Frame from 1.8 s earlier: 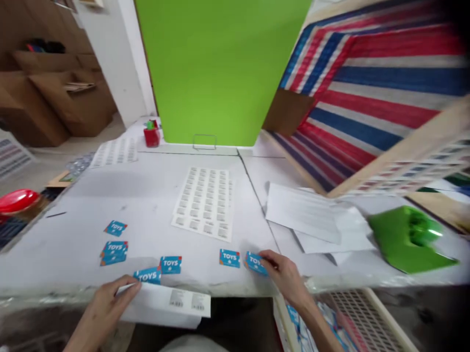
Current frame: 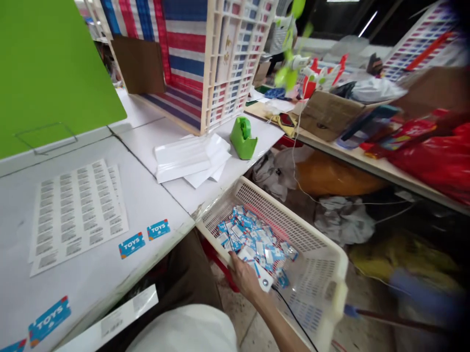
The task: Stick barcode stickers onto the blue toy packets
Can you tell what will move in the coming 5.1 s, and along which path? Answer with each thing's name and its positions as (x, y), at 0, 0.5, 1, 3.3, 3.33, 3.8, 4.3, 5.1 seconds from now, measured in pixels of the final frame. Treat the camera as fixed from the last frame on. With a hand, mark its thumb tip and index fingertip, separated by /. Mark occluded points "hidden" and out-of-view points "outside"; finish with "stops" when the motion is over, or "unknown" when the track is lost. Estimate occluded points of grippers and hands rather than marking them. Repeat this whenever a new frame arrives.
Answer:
white sticker backing strip: hidden hidden outside (130, 299) (126, 303) outside outside outside
white barcode sticker: hidden hidden (94, 343) (144, 278) (142, 282) hidden hidden hidden
cream plastic basket of packets: (272, 256) (266, 243) (240, 224) stops
right hand: (227, 265)/(228, 258) (231, 271)/(230, 258) (132, 304)/(139, 305) (154, 274)/(155, 287) (152, 276)/(154, 289) (113, 312)/(101, 318) (113, 321)/(95, 317) (111, 332)/(97, 337)

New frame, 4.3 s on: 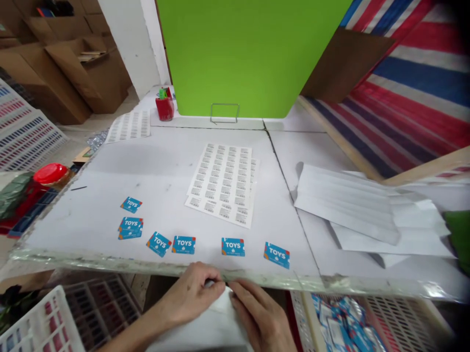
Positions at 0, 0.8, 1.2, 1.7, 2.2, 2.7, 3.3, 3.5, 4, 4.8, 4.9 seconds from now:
white sticker backing strip: (214, 315) (216, 325) (215, 325) (232, 309) (228, 311) (227, 309) (227, 308) (227, 308) (228, 301) (226, 291) (226, 291)
white barcode sticker: hidden hidden (230, 307) (241, 249) (234, 254) stops
white barcode sticker: hidden hidden hidden (259, 309) (256, 307) (256, 303) (255, 302) (255, 303) (251, 296) hidden hidden
right hand: (238, 304)/(229, 285) (241, 317)/(230, 307) (246, 315)/(234, 305) (248, 243)/(245, 247) (237, 245)/(234, 251) (237, 246)/(233, 252) (236, 246)/(232, 252) (236, 246)/(233, 252) (235, 245)/(232, 251) (244, 247)/(255, 231) (243, 244)/(250, 229)

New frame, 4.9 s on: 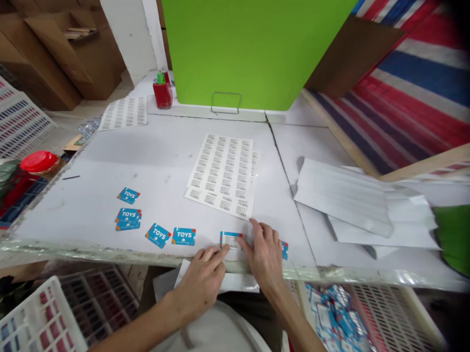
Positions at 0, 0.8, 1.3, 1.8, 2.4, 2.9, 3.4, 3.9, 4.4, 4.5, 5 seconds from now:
white sticker backing strip: (226, 281) (206, 310) (226, 303) (244, 298) (226, 280) (229, 277) (229, 276) (230, 273) (229, 274) (228, 274) (222, 280)
white barcode sticker: hidden hidden hidden (296, 280) (281, 246) (281, 247) (279, 247) (279, 247) (279, 246) (278, 246) (273, 249)
left hand: (220, 272)/(222, 273) (218, 281)/(219, 298) unknown
right hand: (244, 235)/(251, 221) (236, 296)/(222, 288) unknown

